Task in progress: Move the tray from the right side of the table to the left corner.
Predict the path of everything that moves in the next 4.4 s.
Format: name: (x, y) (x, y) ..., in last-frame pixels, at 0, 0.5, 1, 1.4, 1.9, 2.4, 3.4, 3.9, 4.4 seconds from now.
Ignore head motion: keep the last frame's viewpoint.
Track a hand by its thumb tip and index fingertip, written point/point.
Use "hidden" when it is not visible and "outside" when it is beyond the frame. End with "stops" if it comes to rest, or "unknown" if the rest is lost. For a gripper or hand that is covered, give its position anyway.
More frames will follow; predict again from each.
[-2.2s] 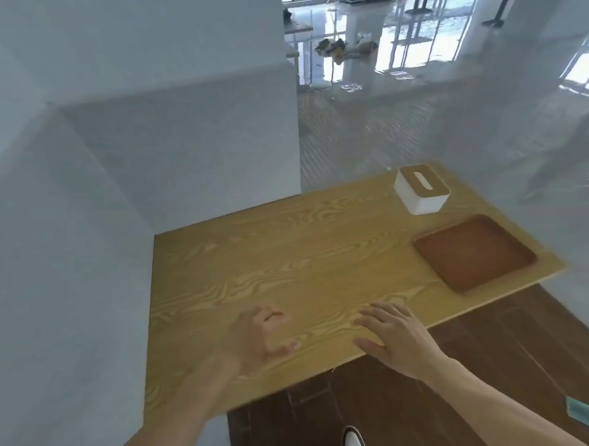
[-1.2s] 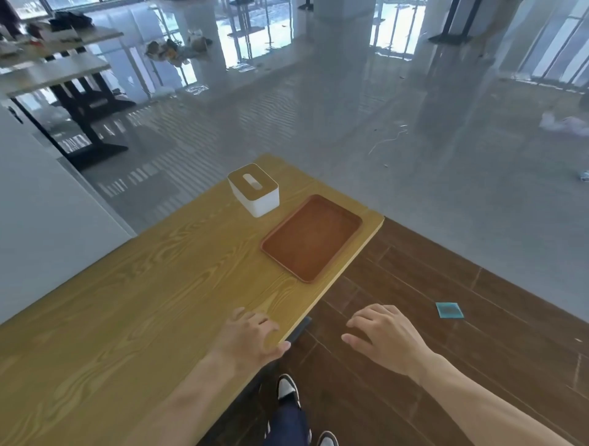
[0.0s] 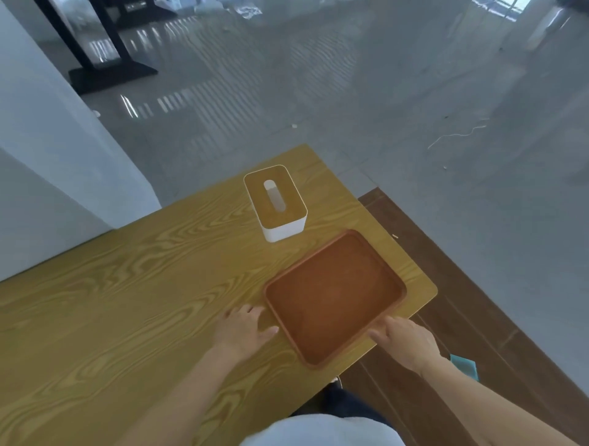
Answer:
brown wooden tray: (334, 297) (337, 295) (335, 292) (296, 298) (217, 365) outside outside outside outside
left hand: (277, 324)/(261, 306) (284, 315)/(261, 306) (268, 315)/(255, 299) (223, 350)/(199, 331) outside outside outside outside outside
right hand: (370, 327)/(383, 331) (372, 313)/(384, 327) (372, 319)/(379, 309) (347, 319)/(345, 303) (280, 364)/(276, 338) outside outside outside outside

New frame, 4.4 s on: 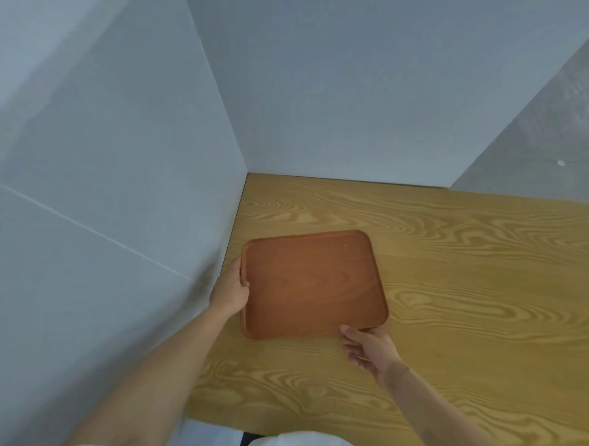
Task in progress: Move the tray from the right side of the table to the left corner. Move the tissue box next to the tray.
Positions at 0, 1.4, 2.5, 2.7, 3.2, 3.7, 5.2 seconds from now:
brown wooden tray: (313, 284) (307, 281) (308, 272) (305, 254) (296, 216) (295, 210) (341, 215)
left hand: (245, 283)/(250, 259) (244, 271)/(242, 254) (267, 315)/(239, 269) (264, 293)/(239, 253) (247, 248)/(236, 246) (237, 242)/(237, 239) outside/(560, 406)
right hand: (340, 328)/(344, 335) (339, 323)/(341, 347) (346, 319)/(372, 284) (345, 300)/(366, 266) (335, 257)/(351, 229) (333, 250)/(349, 222) outside

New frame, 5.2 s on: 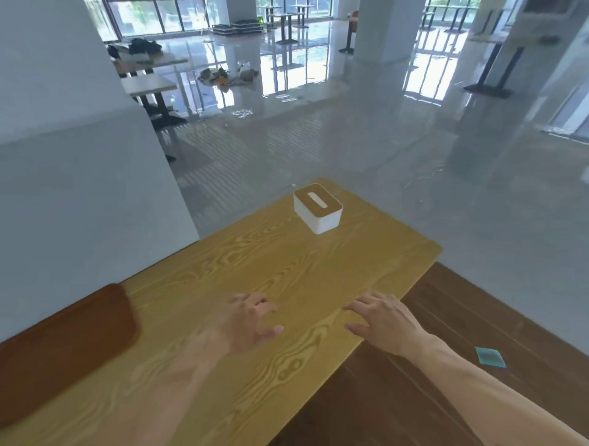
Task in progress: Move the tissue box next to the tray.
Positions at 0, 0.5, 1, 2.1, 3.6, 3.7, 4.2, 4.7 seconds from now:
white tissue box with wooden lid: (318, 206) (318, 206) (318, 206) (318, 201) (315, 224) (315, 225) (291, 245) (243, 312)
left hand: (282, 325)/(275, 308) (354, 312)/(343, 296) (344, 259)/(334, 251) (298, 218)/(300, 193) (318, 239)/(297, 207) (319, 241)/(297, 208) (302, 264)/(269, 229) (254, 346)/(208, 303)
right hand: (344, 320)/(341, 303) (417, 318)/(412, 306) (396, 259)/(391, 252) (328, 210)/(334, 194) (339, 225)/(315, 195) (340, 225)/(316, 196) (321, 241)/(290, 210) (280, 311)/(235, 275)

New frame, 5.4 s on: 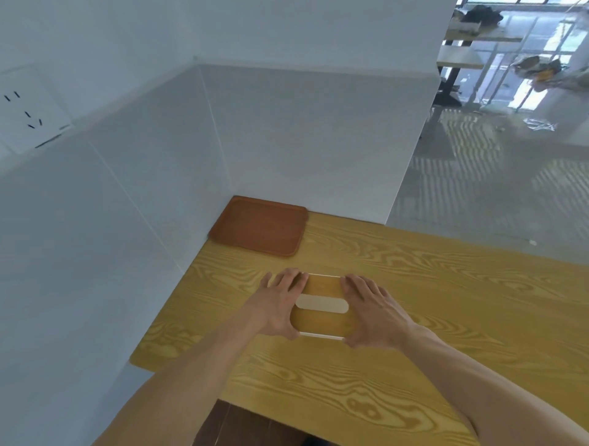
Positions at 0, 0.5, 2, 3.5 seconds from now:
white tissue box with wooden lid: (321, 306) (332, 274) (334, 242) (337, 212)
left hand: (299, 335)/(305, 271) (310, 295)/(321, 243) (318, 268)/(322, 232) (319, 241)/(324, 217)
right hand: (342, 340)/(342, 273) (349, 302)/(355, 248) (343, 273)/(352, 239) (348, 248)/(350, 223)

